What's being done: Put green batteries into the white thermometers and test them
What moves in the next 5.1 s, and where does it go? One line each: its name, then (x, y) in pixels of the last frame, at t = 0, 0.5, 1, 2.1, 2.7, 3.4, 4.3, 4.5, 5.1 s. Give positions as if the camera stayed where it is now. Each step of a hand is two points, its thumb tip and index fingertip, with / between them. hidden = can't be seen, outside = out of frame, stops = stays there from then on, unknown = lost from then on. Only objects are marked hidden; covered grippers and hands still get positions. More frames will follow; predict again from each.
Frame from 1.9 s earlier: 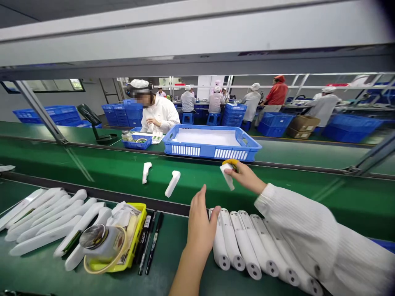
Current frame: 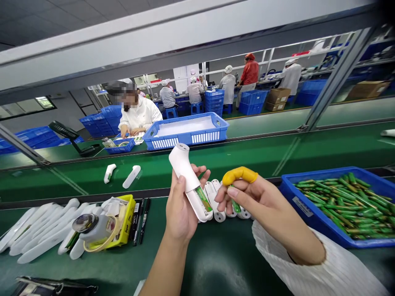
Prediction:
white thermometer: (191, 183) hidden hidden (178, 182) (171, 174) stops
white thermometer: (195, 205) (195, 205) (195, 205) (195, 205) (195, 205) (188, 189) (187, 203) (187, 203) (183, 204)
pair of green batteries: (204, 200) (217, 194) hidden hidden hidden hidden hidden hidden hidden
pair of green batteries: hidden hidden hidden hidden hidden hidden (245, 174) (224, 190) (205, 225)
left hand: (181, 172)/(190, 165) (195, 178)/(194, 167) (197, 177)/(197, 163) (179, 186)/(179, 176) (185, 188)/(180, 180) (183, 192)/(181, 177) (170, 172)/(182, 167) (169, 172)/(181, 166) (159, 171)/(176, 170)
right hand: (227, 185)/(224, 187) (207, 208)/(206, 185) (212, 194)/(207, 193) (296, 185)/(303, 184) unknown

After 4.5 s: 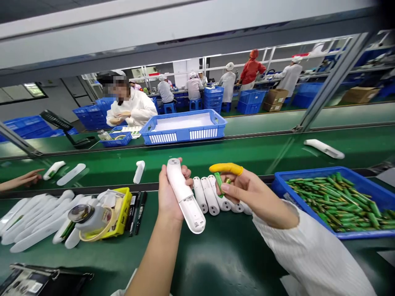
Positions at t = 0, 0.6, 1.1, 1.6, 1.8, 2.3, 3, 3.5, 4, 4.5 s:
white thermometer: (185, 196) (182, 195) (183, 194) (188, 195) (185, 194) (195, 172) (213, 181) (213, 176) stops
pair of green batteries: (221, 183) (201, 216) (203, 212) (205, 210) (202, 208) hidden hidden hidden hidden hidden
left hand: (167, 165)/(180, 160) (158, 163)/(176, 162) (157, 164)/(180, 166) (160, 169)/(178, 164) (154, 171)/(172, 165) (190, 165)/(192, 152) (214, 191)/(217, 165) (217, 186)/(214, 163) (213, 182)/(213, 163) (215, 183)/(216, 164)
right hand: (219, 183)/(211, 170) (195, 227)/(203, 217) (190, 226)/(202, 214) (205, 198)/(206, 197) (193, 218)/(191, 199) (215, 183)/(208, 174) (218, 185)/(219, 203) (218, 180)/(218, 197) (213, 183)/(212, 193) (215, 184)/(214, 198)

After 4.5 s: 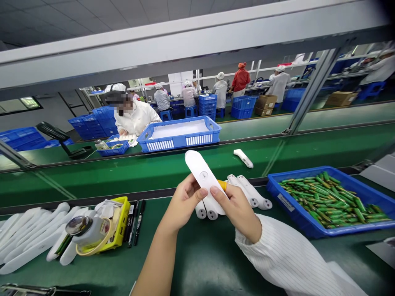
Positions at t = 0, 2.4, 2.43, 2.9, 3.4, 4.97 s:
white thermometer: (206, 179) (128, 182) stops
white thermometer: (243, 158) hidden hidden (167, 183) (183, 181) hidden

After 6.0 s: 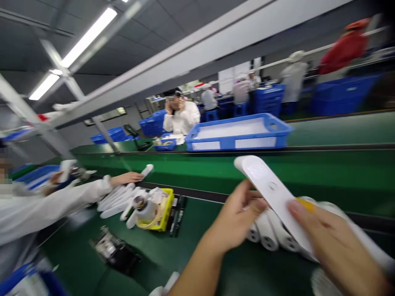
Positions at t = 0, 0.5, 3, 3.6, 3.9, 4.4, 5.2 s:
white thermometer: (275, 196) (282, 180) hidden hidden hidden (206, 171) (206, 171)
white thermometer: (252, 233) (247, 213) (223, 203) (225, 208) (222, 204) (228, 202) (249, 188)
pair of green batteries: hidden hidden (273, 227) (248, 233) (247, 226) (257, 223) hidden
left hand: (273, 198)/(272, 182) (264, 258)/(257, 238) (199, 171)/(218, 168) (208, 175)/(230, 183) (204, 174)/(220, 172) (213, 174)/(228, 174) (225, 177)/(236, 164)
right hand: (281, 207)/(281, 221) (289, 185)/(287, 199) (289, 234)/(288, 241) (245, 237)/(252, 240) (269, 217)/(257, 212) (271, 212)/(259, 217) (273, 209)/(264, 193)

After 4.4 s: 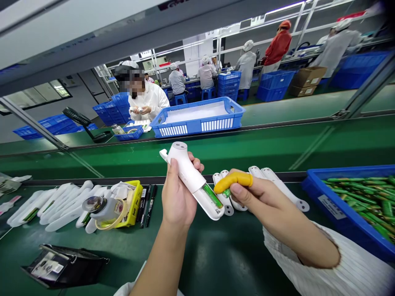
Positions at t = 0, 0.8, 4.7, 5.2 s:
white thermometer: (194, 181) (211, 164) (120, 168) (120, 168)
left hand: (172, 157)/(186, 154) (181, 157)/(194, 143) unknown
right hand: (224, 184)/(216, 190) (226, 181)/(220, 167) unknown

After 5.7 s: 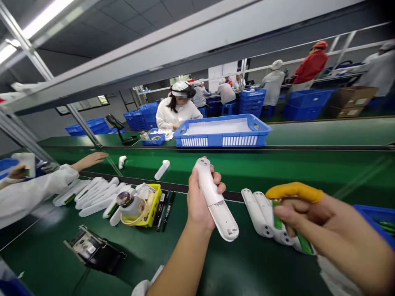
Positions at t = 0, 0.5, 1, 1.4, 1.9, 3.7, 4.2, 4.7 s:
white thermometer: (216, 200) (216, 200) (224, 201) (235, 204) (235, 186) (221, 181) (213, 181) (210, 180)
pair of green batteries: hidden (232, 216) (243, 229) (258, 222) hidden hidden hidden hidden
left hand: (195, 167)/(204, 160) (197, 169)/(209, 168) (210, 172)/(222, 168) (210, 172)/(226, 172) (205, 171)/(217, 161) (222, 179)/(226, 178) (213, 187)/(206, 177) (219, 190)/(212, 179)

